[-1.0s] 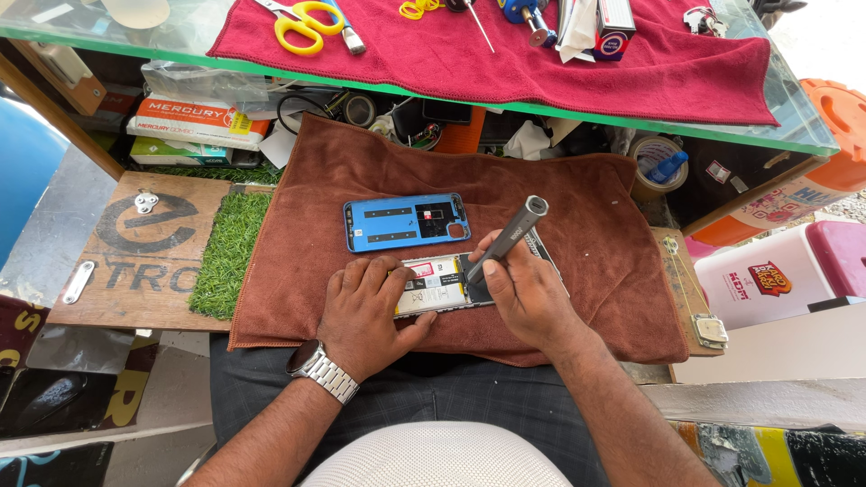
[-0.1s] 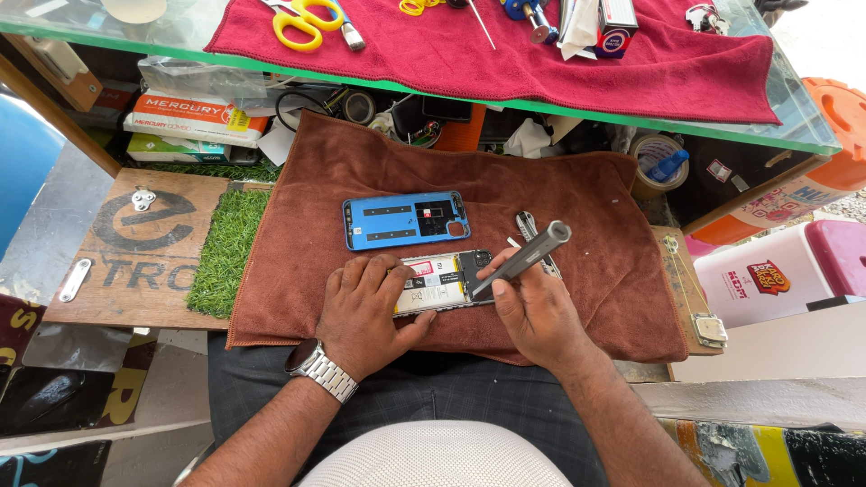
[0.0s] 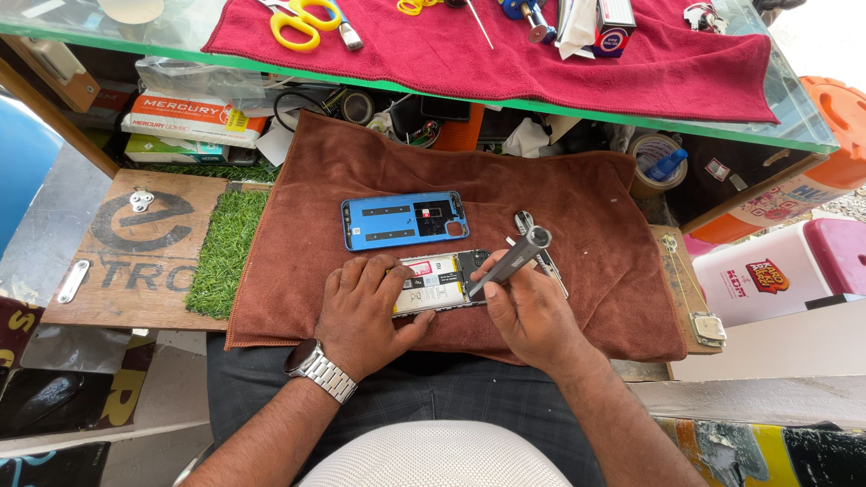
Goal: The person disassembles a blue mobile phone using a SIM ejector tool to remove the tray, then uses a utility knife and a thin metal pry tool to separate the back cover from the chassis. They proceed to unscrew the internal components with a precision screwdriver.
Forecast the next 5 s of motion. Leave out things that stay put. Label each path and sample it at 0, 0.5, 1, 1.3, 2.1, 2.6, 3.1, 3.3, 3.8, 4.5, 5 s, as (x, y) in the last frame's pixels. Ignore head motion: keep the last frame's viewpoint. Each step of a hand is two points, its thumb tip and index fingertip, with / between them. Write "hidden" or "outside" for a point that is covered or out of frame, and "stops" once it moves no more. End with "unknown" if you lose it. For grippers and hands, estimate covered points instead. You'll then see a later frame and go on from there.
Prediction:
gray precision screwdriver: (511, 261) (510, 256) (514, 255) (515, 255) (520, 254) (607, 240) (578, 230) (560, 230) (516, 218) stops
right hand: (488, 284)/(484, 278) (486, 280)/(480, 273) (488, 279)/(484, 273) (489, 279)/(483, 274) (493, 278)/(485, 273) (596, 246)/(584, 237) (557, 238)/(551, 226) (539, 242)/(533, 228) (499, 245)/(496, 230) stops

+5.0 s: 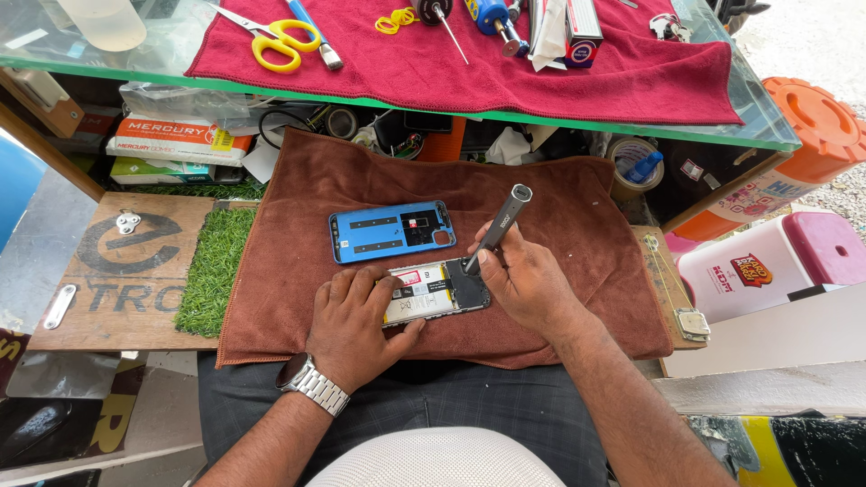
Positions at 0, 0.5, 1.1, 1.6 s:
gray precision screwdriver: (498, 227) (499, 227) (522, 220) (546, 215)
right hand: (482, 252)/(479, 237) (482, 253)/(480, 239) (501, 240)/(495, 228) (524, 230)/(520, 217)

